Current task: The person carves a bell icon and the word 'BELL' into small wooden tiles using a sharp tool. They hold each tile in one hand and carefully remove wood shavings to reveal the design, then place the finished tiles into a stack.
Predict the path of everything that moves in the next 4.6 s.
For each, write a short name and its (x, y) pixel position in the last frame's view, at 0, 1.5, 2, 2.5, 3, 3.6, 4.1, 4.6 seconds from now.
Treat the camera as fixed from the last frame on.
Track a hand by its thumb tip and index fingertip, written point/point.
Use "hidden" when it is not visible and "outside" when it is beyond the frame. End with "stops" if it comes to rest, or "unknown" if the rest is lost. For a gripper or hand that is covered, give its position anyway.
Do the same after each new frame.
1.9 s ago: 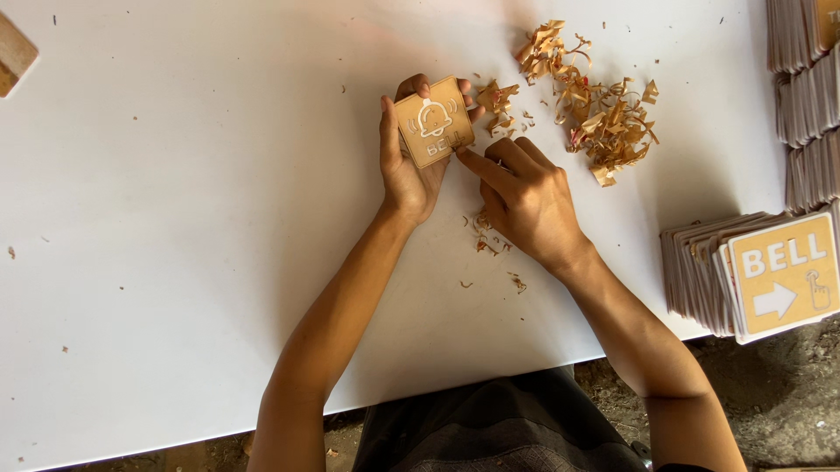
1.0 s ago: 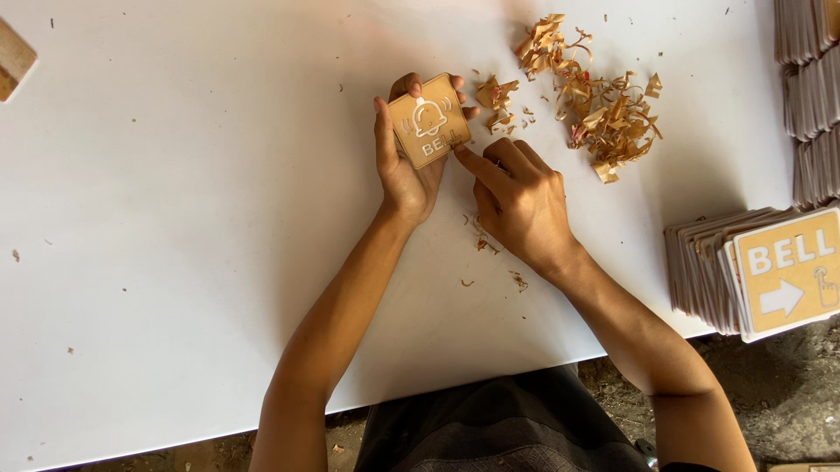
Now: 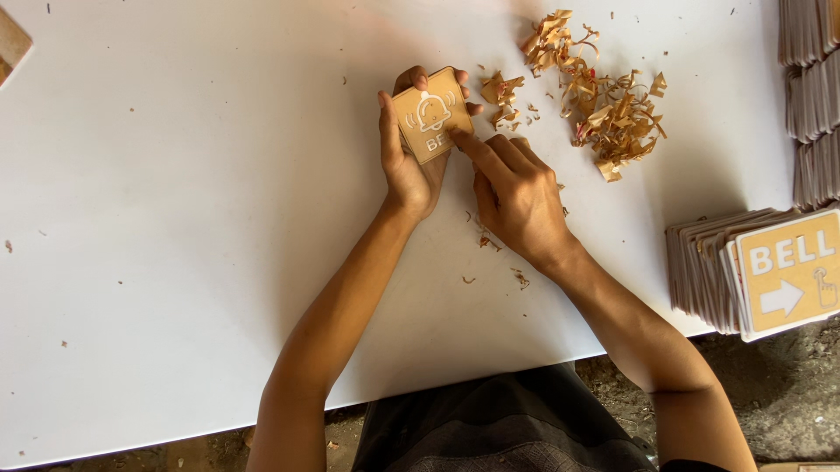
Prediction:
right hand: (486, 163)/(458, 136) (494, 159)/(466, 138) (488, 160)/(464, 134) (483, 156)/(463, 133) (486, 161)/(463, 136) (494, 164)/(464, 139) (491, 164)/(467, 135) (523, 134)/(511, 106)

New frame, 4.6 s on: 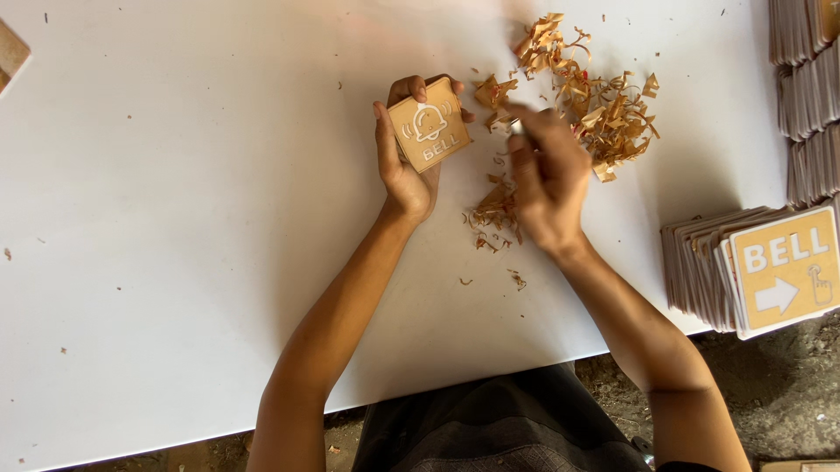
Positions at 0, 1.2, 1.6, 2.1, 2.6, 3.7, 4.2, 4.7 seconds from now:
small tile with bell icon and BELL text: (429, 125) (475, 141) (478, 144) (478, 144) (483, 147) (428, 114) (449, 122) (457, 129)
metal craft knife: (516, 127) hidden hidden hidden (536, 117) (632, 133) (537, 148) (522, 154)
left hand: (378, 104)/(427, 103) (450, 103)/(500, 106) (453, 106)/(499, 108) (452, 111)/(498, 108) (462, 118)/(508, 107) (387, 98)/(433, 70) (409, 98)/(464, 80) (421, 105)/(475, 90)
right hand: (515, 136)/(503, 109) (479, 165)/(463, 160) (474, 165)/(460, 160) (484, 161)/(459, 149) (539, 126)/(524, 99) (633, 146)/(629, 118) (494, 168)/(509, 137) (507, 147)/(506, 152)

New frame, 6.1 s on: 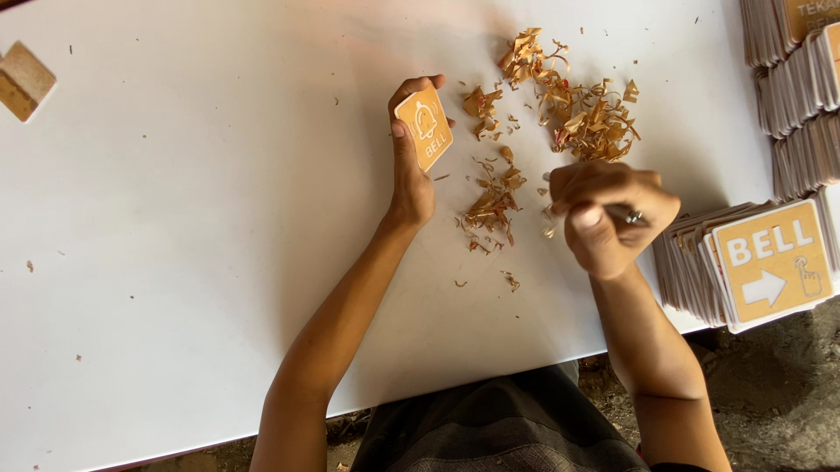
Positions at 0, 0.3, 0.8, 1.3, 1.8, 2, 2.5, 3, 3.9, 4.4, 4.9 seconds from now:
small tile with bell icon and BELL text: (425, 127) (418, 128) (418, 131) (431, 141) (481, 184) (502, 203) (542, 240) (579, 367) (558, 180) (794, 237) outside
metal craft knife: (627, 215) (532, 161) (543, 161) (528, 162) (542, 151) (589, 156) (704, 215) (781, 380) (597, 181) hidden hidden
left hand: (394, 125)/(427, 88) (372, 115)/(424, 91) (366, 110)/(420, 87) (387, 126)/(429, 97) (435, 145)/(489, 98) (459, 171)/(522, 105) (495, 197)/(577, 141) (519, 315)/(645, 257) (515, 164)/(562, 102) (531, 214)/(548, 116) (282, 86)/(322, 98)
right hand: (579, 207)/(568, 210) (513, 165)/(493, 141) (493, 162)/(496, 148) (492, 157)/(476, 142) (468, 175)/(539, 68) (511, 175)/(580, 81) (687, 178)/(692, 164) (731, 357)/(707, 308) (549, 203)/(572, 142) (732, 294)/(805, 230) outside

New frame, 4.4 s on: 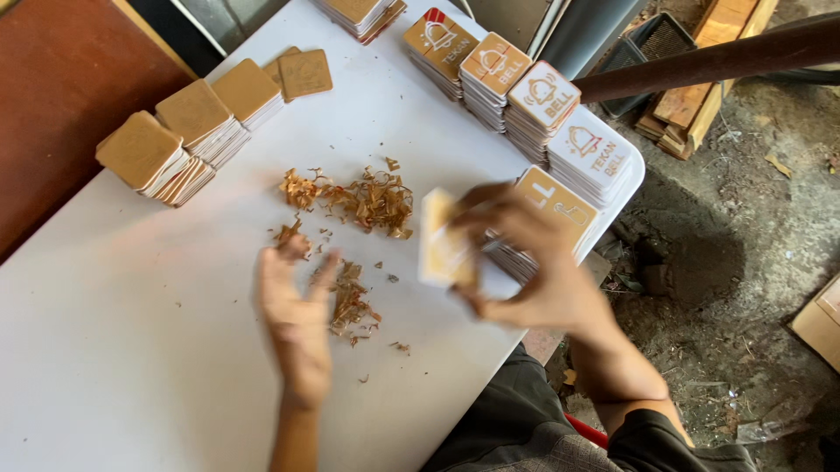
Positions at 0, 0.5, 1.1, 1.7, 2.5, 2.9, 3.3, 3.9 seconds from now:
small tile with bell icon and BELL text: (446, 241) (506, 49) (479, 65) (488, 75) stops
metal craft knife: hidden hidden hidden hidden hidden outside outside (71, 180)
large tile with BELL text and arrow: (350, 7) (350, 7) (350, 7) outside outside outside outside (85, 223)
left hand: (291, 329)/(271, 255) (93, 339)/(143, 321) (94, 337)/(149, 318) (96, 328)/(156, 312) (101, 325)/(153, 311) (103, 323)/(155, 312) (112, 319)/(162, 312) (80, 352)/(144, 313)
right hand: (452, 293)/(451, 232) (492, 69)/(512, 42) (467, 67)/(490, 28) (328, 28)/outside (338, 26)/outside (333, 12)/outside (323, 8)/outside (170, 262)/(78, 178)

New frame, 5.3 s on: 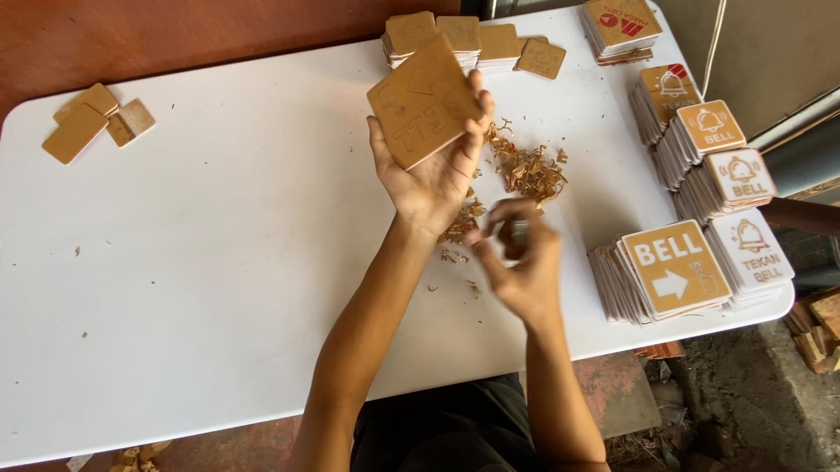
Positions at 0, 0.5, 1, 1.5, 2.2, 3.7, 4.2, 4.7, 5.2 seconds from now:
metal craft knife: (507, 232) (509, 231) (481, 180) (542, 157) (484, 185) hidden hidden hidden (433, 202)
large tile with BELL text and arrow: (424, 102) (398, 100) (392, 111) (423, 153) (430, 147) (415, 168) (416, 167) (414, 168) (409, 166)
left hand: (373, 114)/(455, 71) (347, 114)/(421, 65) (342, 134)/(412, 78) (368, 116)/(457, 137) (356, 168)/(395, 106) (360, 157)/(409, 144) (364, 147)/(403, 129) (362, 162)/(412, 128) (353, 156)/(393, 129)
right hand: (465, 232)/(489, 226) (467, 231)/(475, 221) (454, 175)/(457, 188) (512, 161)/(512, 147) (443, 183)/(450, 179) (433, 207)/(421, 202) (433, 207)/(417, 200) (422, 206)/(408, 198) (430, 207)/(416, 192)

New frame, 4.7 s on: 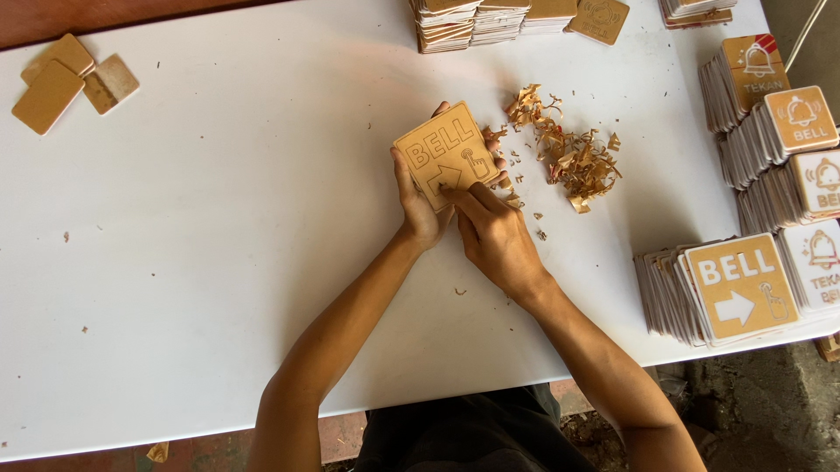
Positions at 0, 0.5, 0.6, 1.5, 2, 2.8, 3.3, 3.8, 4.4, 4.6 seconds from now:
left hand: (387, 149)/(446, 106) (376, 141)/(422, 106) (378, 140)/(422, 106) (379, 140)/(414, 110) (383, 145)/(417, 105) (397, 143)/(454, 108) (399, 143)/(457, 107) (395, 144)/(459, 110) (395, 147)/(447, 111) (396, 150)/(460, 111)
right hand: (457, 206)/(442, 197) (468, 210)/(452, 193) (470, 212)/(454, 198) (456, 209)/(446, 183) (456, 203)/(439, 185) (491, 199)/(472, 185) (487, 221)/(465, 191) (482, 203)/(459, 188) stops

